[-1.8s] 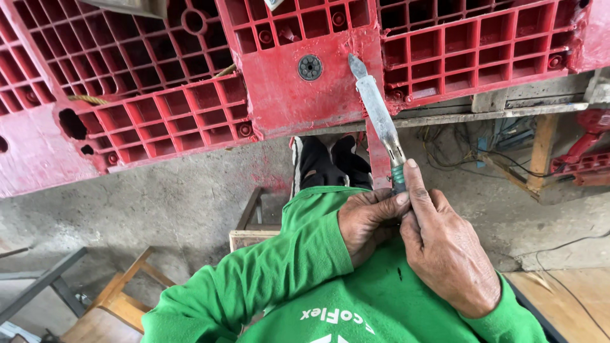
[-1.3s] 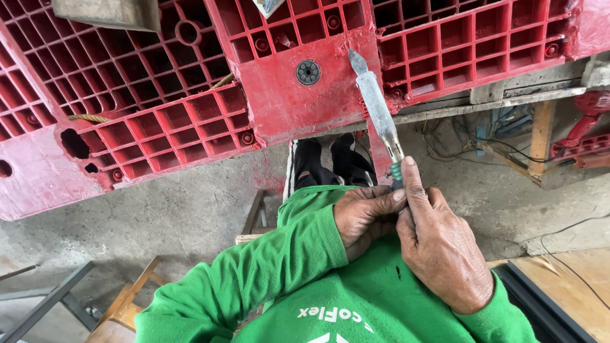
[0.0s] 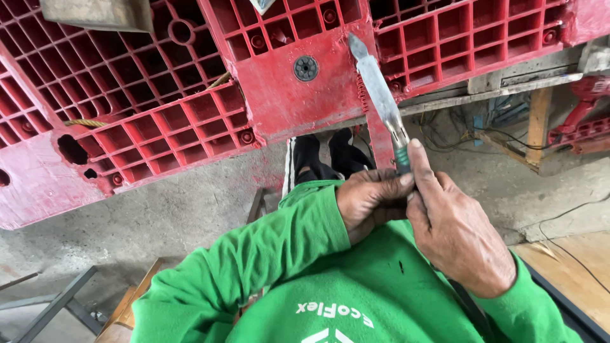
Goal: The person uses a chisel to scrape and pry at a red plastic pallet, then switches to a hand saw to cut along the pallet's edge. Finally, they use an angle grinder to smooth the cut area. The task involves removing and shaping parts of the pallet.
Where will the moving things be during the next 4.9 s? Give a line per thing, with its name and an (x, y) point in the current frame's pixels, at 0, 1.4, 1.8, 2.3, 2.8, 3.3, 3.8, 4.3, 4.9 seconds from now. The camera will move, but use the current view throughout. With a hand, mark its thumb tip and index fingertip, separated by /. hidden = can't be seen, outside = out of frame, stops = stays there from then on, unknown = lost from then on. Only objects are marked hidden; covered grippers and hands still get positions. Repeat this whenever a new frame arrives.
chisel-tipped soldering iron with green handle: (393, 120) (393, 130) (395, 128) (397, 123) (400, 114) (398, 109) (396, 114) (398, 121) (402, 110)
left hand: (408, 183)/(428, 188) (404, 189)/(418, 197) (405, 185)/(420, 189) (358, 154)/(351, 149) (347, 108)/(318, 27) (350, 109)/(318, 24) (343, 110)/(309, 13) stops
right hand: (411, 211)/(417, 149) (403, 206)/(416, 140) (412, 206)/(421, 145) (416, 187)/(422, 140) (416, 183)/(428, 130) (405, 180)/(419, 127) (410, 186)/(420, 131) (420, 190)/(426, 132) (427, 179)/(430, 121)

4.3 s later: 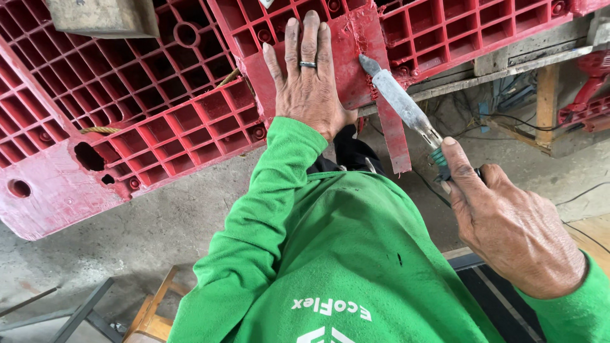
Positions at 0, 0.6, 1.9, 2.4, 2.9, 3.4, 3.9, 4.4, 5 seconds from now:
chisel-tipped soldering iron with green handle: (422, 125) (426, 114) (426, 120) (412, 133) (403, 134) (388, 138) (389, 148) stops
left hand: (356, 117)/(319, 22) (357, 116)/(317, 21) (351, 120)/(315, 27) (355, 124)/(332, 24) stops
right hand: (451, 195)/(454, 135) (458, 183)/(457, 123) (459, 190)/(457, 137) (417, 213)/(431, 156) (404, 204)/(426, 153) (376, 211)/(410, 160) (382, 223)/(406, 174) (383, 228)/(408, 177) (384, 229)/(407, 181)

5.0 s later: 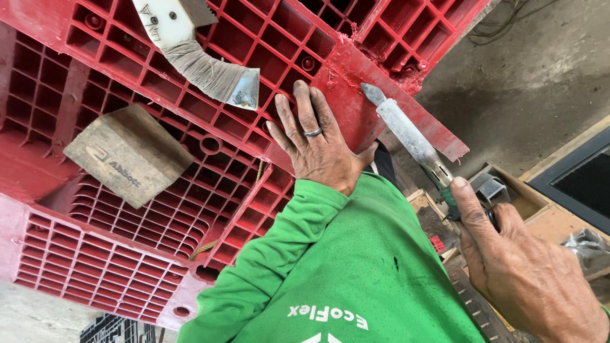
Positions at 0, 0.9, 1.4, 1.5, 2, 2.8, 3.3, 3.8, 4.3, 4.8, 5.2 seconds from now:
chisel-tipped soldering iron with green handle: (431, 162) (419, 161) (416, 151) (415, 152) (435, 164) (439, 151) (455, 148) (455, 126) (461, 116) (462, 127) (462, 133)
left hand: (377, 146)/(310, 90) (379, 148)/(310, 89) (379, 150)/(312, 91) (380, 150)/(311, 91) (378, 146)/(310, 89) (378, 145)/(307, 86) (374, 143)/(305, 82) (361, 133)/(293, 90) (367, 135)/(295, 91) (362, 131)/(295, 86) (385, 133)/(309, 93)
right hand: (465, 244)/(466, 184) (454, 242)/(455, 184) (446, 234)/(451, 174) (444, 236)/(442, 172) (471, 246)/(471, 183) (484, 226)/(474, 171) (508, 217)/(497, 161) (532, 190)/(495, 134) (541, 173)/(504, 119) (545, 191)/(508, 137) (514, 206)/(503, 140)

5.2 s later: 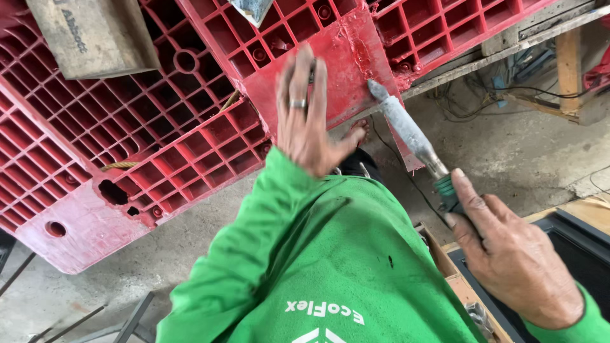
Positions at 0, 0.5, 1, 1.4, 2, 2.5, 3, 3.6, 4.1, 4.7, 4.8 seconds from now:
chisel-tipped soldering iron with green handle: (427, 154) (415, 156) (415, 154) (417, 158) (416, 154) (416, 154) (415, 155) (408, 137) (411, 150) (419, 157) (419, 161)
left hand: (366, 128)/(320, 54) (430, 209)/(441, 216) (426, 206)/(435, 212) (430, 204)/(439, 209) (429, 203)/(439, 210) (429, 198)/(438, 206) (426, 208)/(435, 213) (421, 190)/(429, 195) (425, 200)/(434, 204) (431, 209)/(438, 213) (433, 212)/(439, 217)
right hand: (445, 228)/(456, 171) (426, 233)/(438, 172) (423, 229)/(441, 167) (429, 232)/(444, 168) (428, 234)/(443, 169) (429, 226)/(443, 161) (428, 236)/(442, 169) (427, 224)/(439, 159) (429, 229)/(440, 164) (438, 237)/(448, 179) (440, 242)/(449, 182)

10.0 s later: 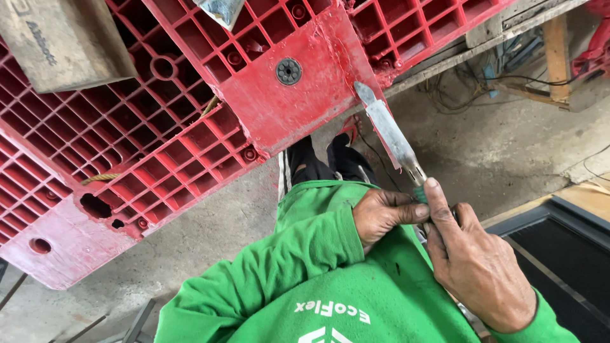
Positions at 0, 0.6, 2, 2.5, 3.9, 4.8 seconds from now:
chisel-tipped soldering iron with green handle: (409, 161) (405, 167) (407, 169) (407, 158) (403, 160) (515, 154)
left hand: (423, 213)/(432, 215) (420, 218)/(427, 218) (421, 218)/(428, 218) (419, 216)/(426, 217) (409, 210)/(416, 212) (509, 216)/(514, 210)
right hand: (427, 240)/(437, 180) (420, 240)/(430, 180) (425, 243)/(436, 190) (419, 237)/(429, 178) (417, 235)/(432, 177) (527, 233)/(557, 174)

